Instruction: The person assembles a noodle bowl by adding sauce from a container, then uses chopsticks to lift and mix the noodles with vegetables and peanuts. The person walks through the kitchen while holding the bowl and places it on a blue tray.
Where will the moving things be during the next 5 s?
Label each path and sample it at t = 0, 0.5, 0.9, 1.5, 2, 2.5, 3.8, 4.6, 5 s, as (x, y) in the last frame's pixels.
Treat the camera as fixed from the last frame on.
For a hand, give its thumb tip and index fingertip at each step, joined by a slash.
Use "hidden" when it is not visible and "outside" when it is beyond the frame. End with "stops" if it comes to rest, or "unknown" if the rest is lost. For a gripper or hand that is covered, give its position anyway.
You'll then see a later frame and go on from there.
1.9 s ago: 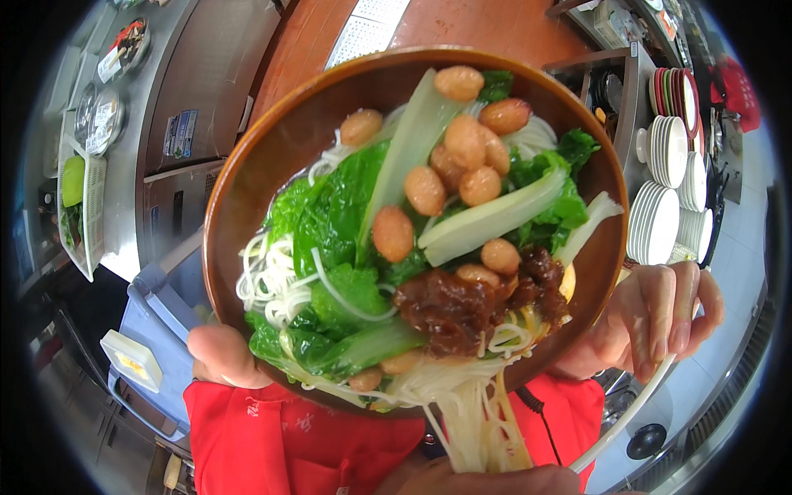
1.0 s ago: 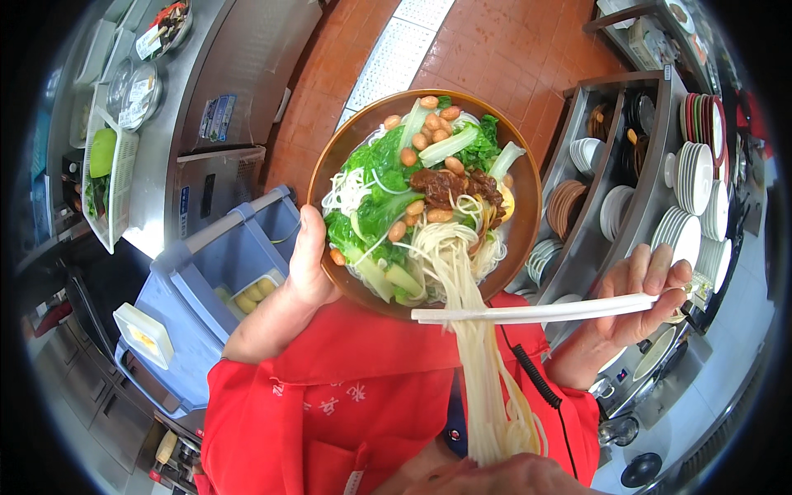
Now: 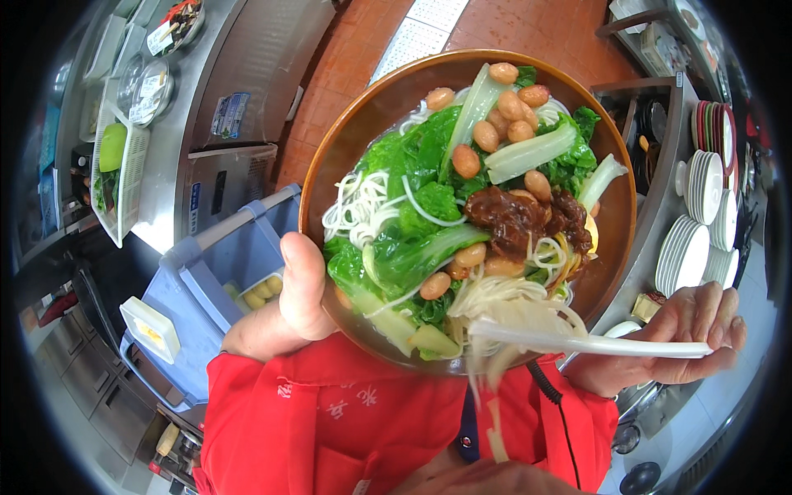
brown bowl of noodles and greens: (468, 210) (474, 213) (476, 223) (472, 229) (466, 232) (464, 233) hidden (460, 215) hidden
pair of white chopsticks: (600, 345) (652, 363) (618, 344) (619, 304) (661, 258) (660, 256) (662, 228) (656, 231) (649, 219)
bunch of pale noodles: (510, 316) (508, 308) (504, 311) (510, 309) (506, 306) (504, 308) hidden (506, 277) hidden
left hand: (249, 220)/(428, 117) (263, 203)/(415, 109) (246, 233)/(426, 117) (281, 228)/(434, 126) (295, 221)/(435, 129) (300, 227)/(431, 139) unknown

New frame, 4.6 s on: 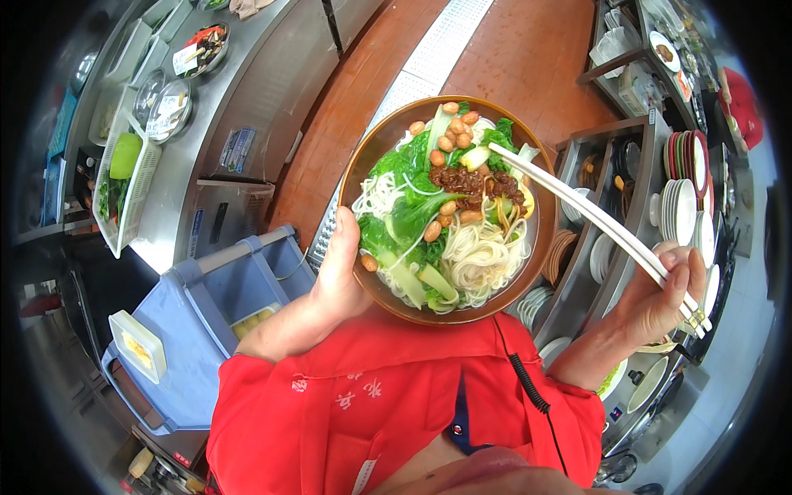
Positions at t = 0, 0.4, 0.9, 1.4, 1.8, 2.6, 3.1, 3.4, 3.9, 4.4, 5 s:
brown bowl of noodles and greens: (448, 210) hidden hidden hidden (454, 199) (461, 201) (468, 200) (462, 205) (456, 205) (454, 214) (452, 215)
pair of white chopsticks: (609, 225) (600, 215) (608, 227) (602, 226) (606, 226) (598, 259) (639, 409) (612, 306) (587, 240) (587, 242) (612, 346)
right hand: (681, 271)/(695, 246) (678, 267)/(685, 233) (673, 278)/(693, 240) (664, 281)/(687, 243) (665, 281)/(687, 244) (686, 283)/(694, 264) (710, 341)/(732, 326) (702, 291)/(693, 292) (673, 339)/(701, 287) (677, 315)/(690, 273) (706, 304)/(712, 282)

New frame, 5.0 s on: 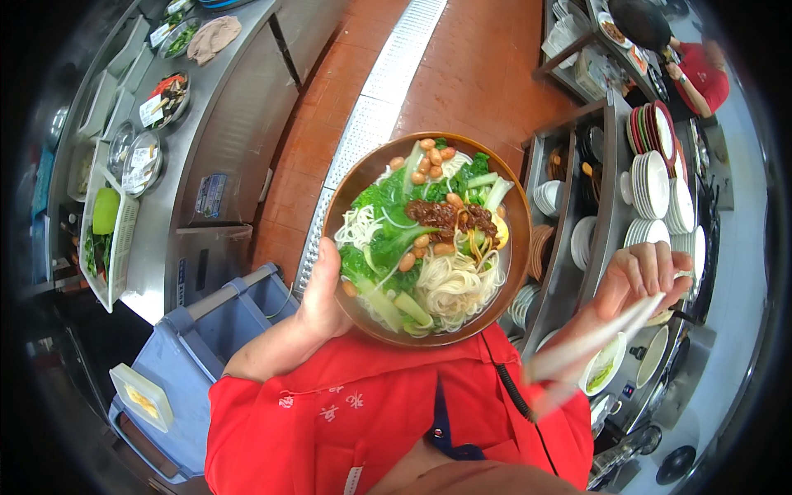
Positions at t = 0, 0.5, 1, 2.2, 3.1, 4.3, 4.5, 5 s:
brown bowl of noodles and greens: (421, 250) (420, 250) hidden (422, 246) (397, 228) (412, 237) (415, 238) (429, 249)
pair of white chopsticks: (596, 342) (551, 235) (589, 252) (640, 239) (544, 330) (571, 208) (573, 243) (585, 297)
bunch of pale noodles: (452, 297) (453, 297) hidden (454, 289) (430, 258) (452, 206) (447, 229) (466, 256)
right hand: (686, 285)/(688, 264) (632, 296)/(643, 254) (663, 306)/(666, 270) (694, 326)/(706, 318) (595, 410)/(618, 379) (652, 249)/(654, 225) (653, 268)/(657, 247) (618, 323)/(631, 309)

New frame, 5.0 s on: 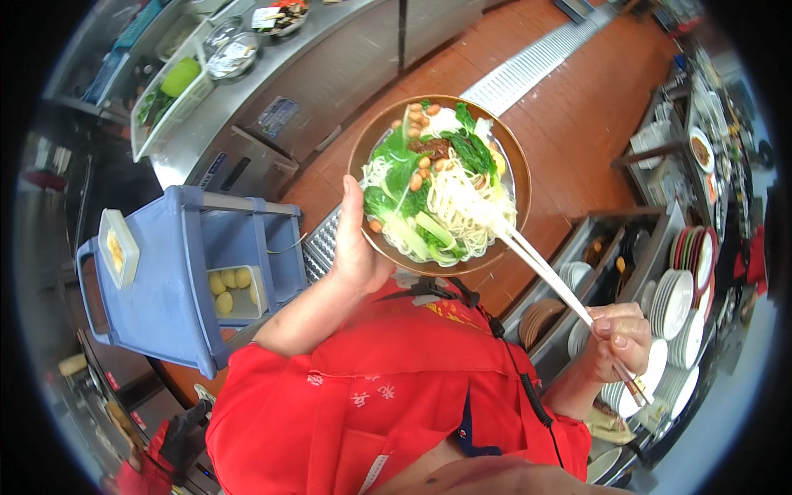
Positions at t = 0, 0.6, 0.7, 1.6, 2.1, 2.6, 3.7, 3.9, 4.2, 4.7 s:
brown bowl of noodles and greens: (438, 186) (375, 109) (367, 98) (360, 127) (353, 197) hidden hidden (287, 271) (291, 267) (293, 273)
pair of white chopsticks: (569, 299) (493, 142) (483, 121) (502, 86) (449, 142) (390, 134) (382, 181) (377, 190) (371, 180) (356, 135)
bunch of pale noodles: (468, 202) (407, 124) (403, 110) (393, 117) (388, 195) (346, 197) (314, 230) (314, 235) (316, 230) (304, 205)
left hand: (342, 174)/(403, 158) (299, 113)/(350, 100) (295, 102)/(344, 91) (304, 173)/(339, 130) (314, 260)/(325, 210) unknown
right hand: (595, 347)/(614, 332) (550, 144)/(549, 129) (546, 122)/(544, 108) (554, 86)/(548, 58) (470, 88)/(455, 81) (443, 75)/(422, 58) (406, 152)/(398, 131) (392, 156)/(384, 139) (387, 148)/(377, 128) (405, 102)/(381, 75)

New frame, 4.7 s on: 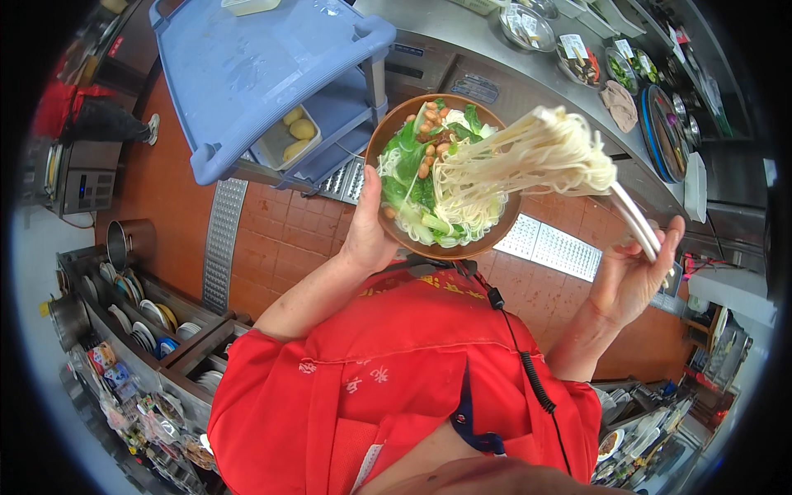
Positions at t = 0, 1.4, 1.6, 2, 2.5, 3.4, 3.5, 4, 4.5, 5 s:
brown bowl of noodles and greens: (443, 176) (443, 186) (439, 182) (433, 176) (438, 163) (436, 169) (436, 172) (434, 159) (437, 172) (437, 168)
pair of white chopsticks: (622, 202) (588, 244) (591, 236) (570, 250) (618, 311) (619, 305) (620, 306) (608, 301) (582, 290) (543, 288)
bunch of pale noodles: (520, 161) (467, 198) (473, 199) (471, 240) (477, 326) (475, 345) (475, 346) (481, 350) (476, 342) (445, 314)
left hand: (366, 161)/(418, 147) (343, 166)/(405, 160) unknown
right hand: (673, 244)/(677, 216) (640, 294)/(649, 258) (648, 274)/(658, 252) (650, 227)/(644, 200) (674, 218)/(665, 202) (668, 212)/(660, 205) (666, 211)/(660, 203) (664, 211)/(657, 198) (676, 229)/(671, 215) (664, 246)/(660, 229)

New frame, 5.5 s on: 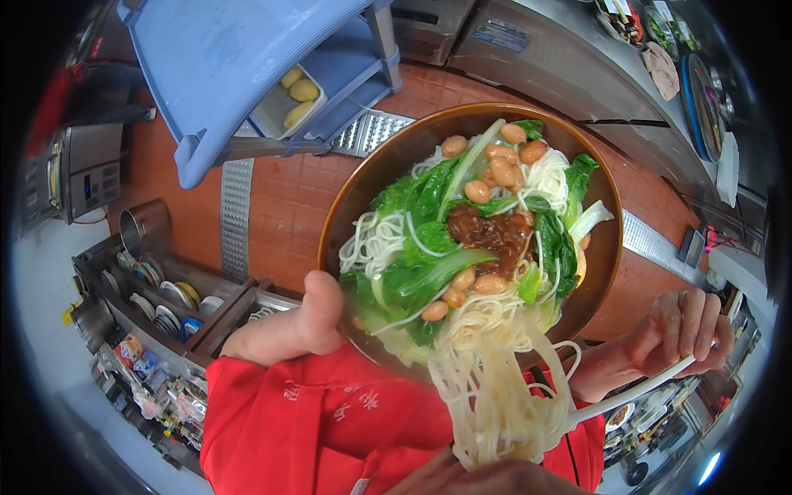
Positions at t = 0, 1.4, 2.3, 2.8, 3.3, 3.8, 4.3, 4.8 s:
pair of white chopsticks: (625, 396) (604, 320) (628, 276) (618, 288) (614, 349) (597, 324) (619, 402) (621, 446)
bunch of pale noodles: (495, 384) (508, 284) (526, 263) (509, 274) (495, 272) (491, 282) (496, 386) (481, 392)
right hand: (711, 363)/(713, 362) (673, 415)/(710, 395) (708, 304)/(713, 281) (717, 312)/(705, 310) (672, 420)/(707, 381) (676, 335)/(687, 319) (703, 357)/(712, 349) (705, 384)/(707, 377)

